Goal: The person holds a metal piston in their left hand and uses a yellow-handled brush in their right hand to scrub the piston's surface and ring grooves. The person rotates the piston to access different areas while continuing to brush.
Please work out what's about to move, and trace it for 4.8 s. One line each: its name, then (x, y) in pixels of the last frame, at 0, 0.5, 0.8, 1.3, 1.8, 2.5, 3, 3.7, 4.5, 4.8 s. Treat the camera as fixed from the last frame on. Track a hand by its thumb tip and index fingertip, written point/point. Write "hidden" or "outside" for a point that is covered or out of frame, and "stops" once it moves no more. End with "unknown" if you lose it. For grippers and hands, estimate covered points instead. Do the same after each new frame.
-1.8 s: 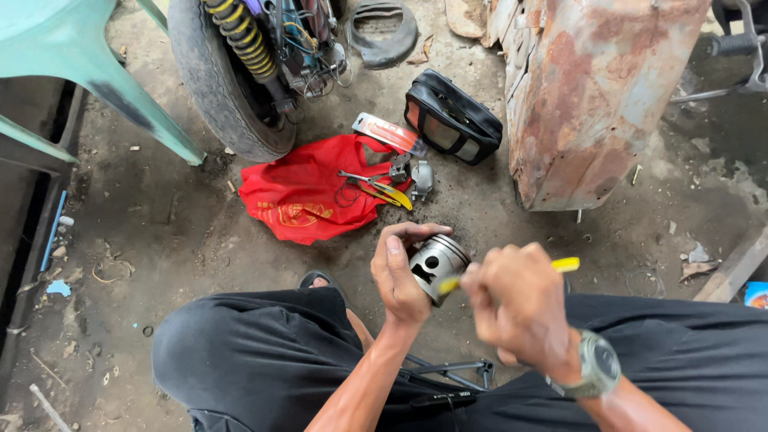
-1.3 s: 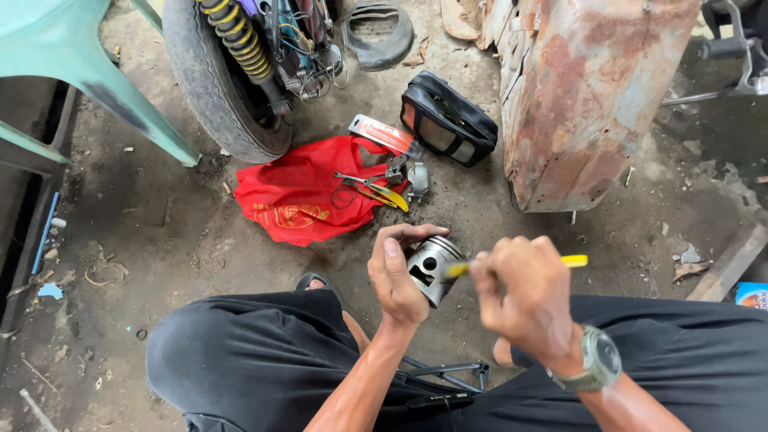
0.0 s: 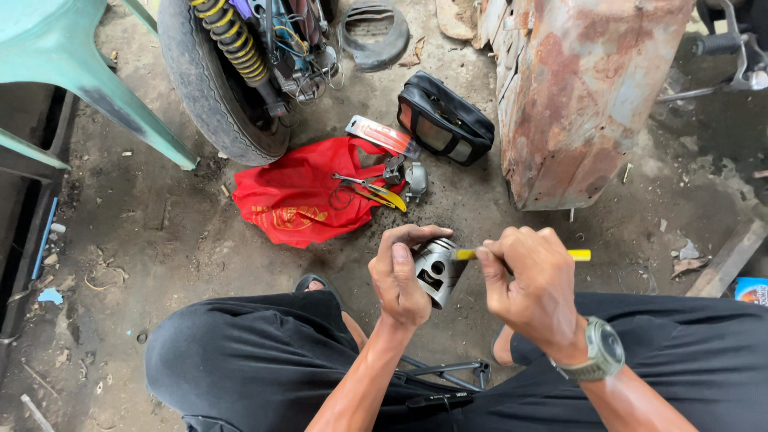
metal piston: (438, 270) (434, 264) (440, 265) (439, 244) (440, 245) (427, 239) stops
yellow-handled brush: (517, 254) (494, 278) (517, 254) (503, 259) (504, 252) (505, 249) (497, 256) (511, 246) (495, 262) (502, 257)
left hand: (400, 247)/(427, 235) (392, 245)/(419, 231) (402, 246)/(422, 221) (407, 226)/(434, 212) (414, 227)/(428, 218) (396, 227)/(407, 216) stops
right hand: (481, 248)/(494, 262) (460, 277)/(469, 289) (488, 241)/(495, 259) (469, 254)/(474, 265) (468, 251)/(477, 261) (475, 246)/(482, 260) (462, 257)/(472, 266) (475, 245)/(486, 258) (455, 265)/(467, 275) (463, 259)/(475, 269)

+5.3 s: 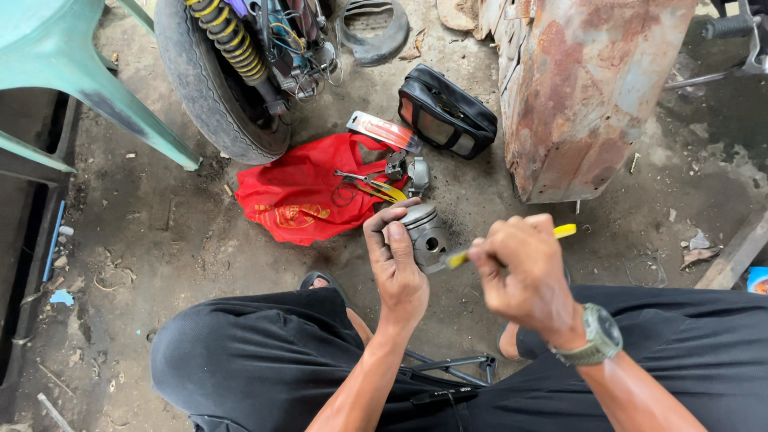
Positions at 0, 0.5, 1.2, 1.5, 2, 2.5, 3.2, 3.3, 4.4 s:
yellow-handled brush: (508, 246) (501, 253) (497, 258) (505, 249) (508, 246) (498, 257) (491, 262) (500, 253) (527, 236)
right hand: (467, 249)/(479, 260) (461, 256)/(473, 269) (457, 264)/(471, 275) (468, 252)/(482, 263) (466, 252)/(483, 262) (456, 264)/(471, 274) (449, 271)/(463, 278) (459, 260)/(472, 271) (506, 230)/(514, 250)

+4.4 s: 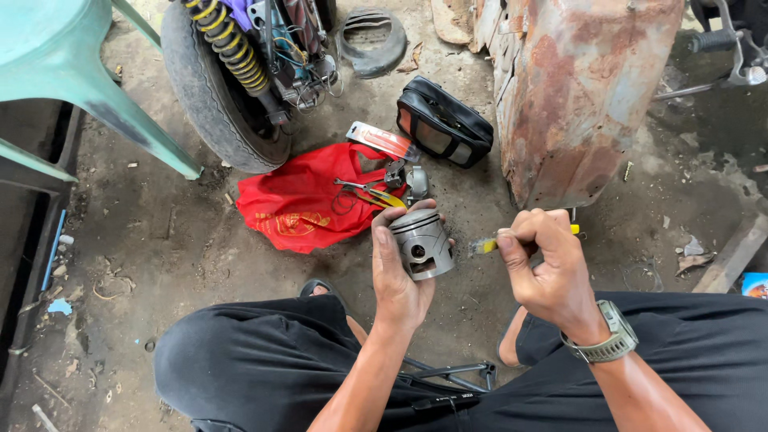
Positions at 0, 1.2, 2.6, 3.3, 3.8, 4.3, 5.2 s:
metal piston: (422, 244) (437, 250) (442, 252) (441, 253) (443, 252) (445, 258) (451, 259)
yellow-handled brush: (523, 239) (522, 238) (503, 252) (518, 240) (505, 257) (528, 233) (511, 246)
left hand: (380, 231)/(402, 212) (399, 233)/(419, 220) (409, 235)/(429, 222) (405, 234)/(426, 221) (410, 236)/(432, 225) (405, 236)/(431, 226) (412, 241)/(441, 232)
right hand: (503, 233)/(510, 252) (488, 236)/(497, 249) (461, 257)/(473, 269) (479, 241)/(491, 253) (463, 260)/(478, 276) (491, 230)/(504, 248) (474, 244)/(486, 261)

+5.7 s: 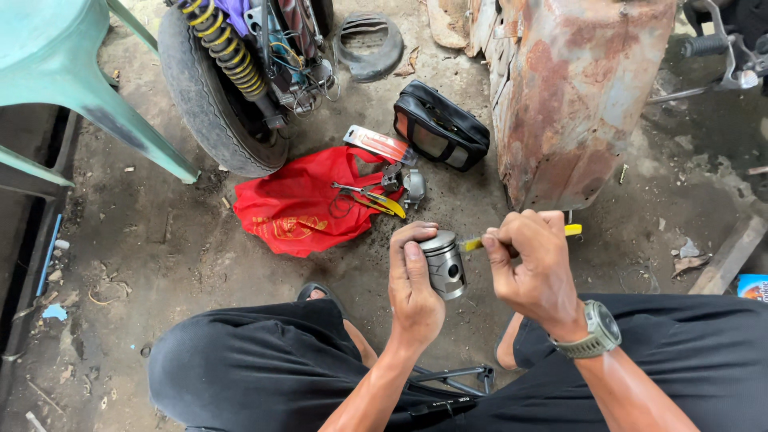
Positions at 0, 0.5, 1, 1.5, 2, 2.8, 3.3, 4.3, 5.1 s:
metal piston: (444, 264) (448, 263) (446, 264) (452, 268) (450, 267) (454, 267) (449, 257) (392, 177) (383, 179)
yellow-handled brush: (518, 238) (505, 249) (519, 236) (511, 248) (516, 239) (527, 236) (523, 230) (471, 146) (457, 145)
left hand: (406, 246)/(432, 237) (413, 247)/(437, 238) (408, 247)/(434, 237) (418, 250)/(443, 240) (420, 254)/(440, 237) (475, 281)/(450, 229) (470, 277)/(439, 217) (420, 191)/(380, 133) (416, 190)/(376, 145)
right hand: (484, 233)/(497, 252) (468, 249)/(478, 263) (483, 233)/(493, 247) (473, 246)/(484, 263) (481, 235)/(494, 254) (495, 231)/(509, 250) (491, 223)/(503, 241) (473, 142)/(465, 139) (434, 157)/(443, 158)

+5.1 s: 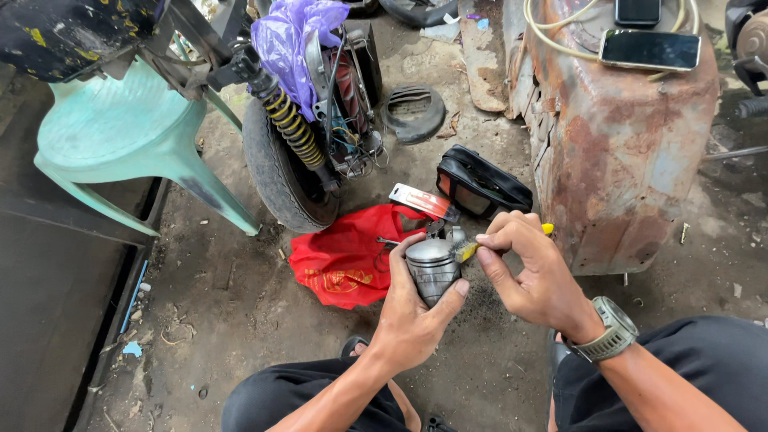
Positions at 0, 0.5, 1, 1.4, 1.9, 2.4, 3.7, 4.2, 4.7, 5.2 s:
metal piston: (433, 270) (434, 273) (434, 272) (426, 274) (425, 279) (427, 280) (429, 286) stops
yellow-handled brush: (502, 242) (507, 240) (503, 249) (503, 241) (482, 259) (497, 253) (493, 253) (501, 250) (508, 247) (509, 250)
left hand: (464, 284)/(427, 237) (465, 287)/(428, 241) (461, 292)/(422, 238) (456, 294)/(415, 243) (454, 294)/(411, 250) (453, 299)/(419, 250) (451, 304)/(423, 258) (457, 305)/(426, 254) stops
right hand: (481, 251)/(489, 253) (486, 253)/(488, 252) (479, 262)/(479, 258) (478, 253)/(480, 252) (457, 276)/(459, 273) (471, 263)/(475, 263) (474, 261)/(477, 261) (481, 257)/(483, 257) (492, 255)/(490, 252) (483, 260)/(485, 257)

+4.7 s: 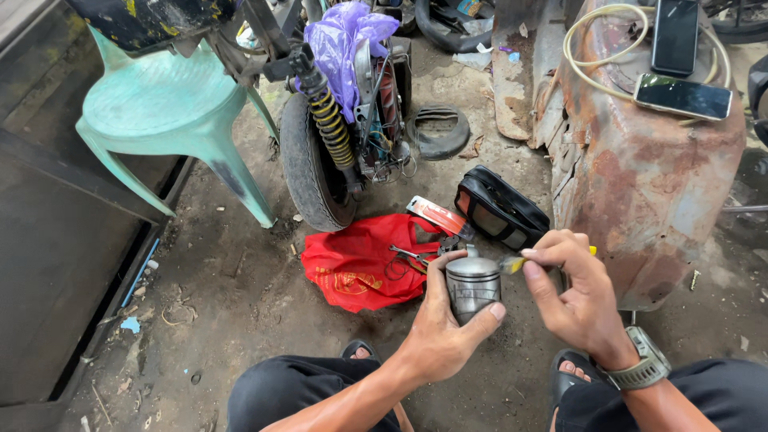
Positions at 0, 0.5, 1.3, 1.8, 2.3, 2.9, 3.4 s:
metal piston: (473, 287) (471, 285) (472, 286) (480, 283) (518, 278) stops
yellow-handled brush: (548, 258) (550, 260) (544, 272) (555, 262) (600, 264) (609, 265) (599, 275)
left hand: (499, 309)/(467, 257) (496, 306)/(466, 255) (499, 306)/(467, 256) (506, 304)/(476, 253) (547, 299)/(516, 248) (549, 305)/(519, 252) (553, 309)/(518, 255)
right hand: (531, 264)/(530, 261) (522, 268)/(525, 265) (517, 282)/(518, 279) (531, 267)/(537, 271) (576, 267)/(580, 267) (576, 269)/(582, 270) (566, 281)/(568, 276)

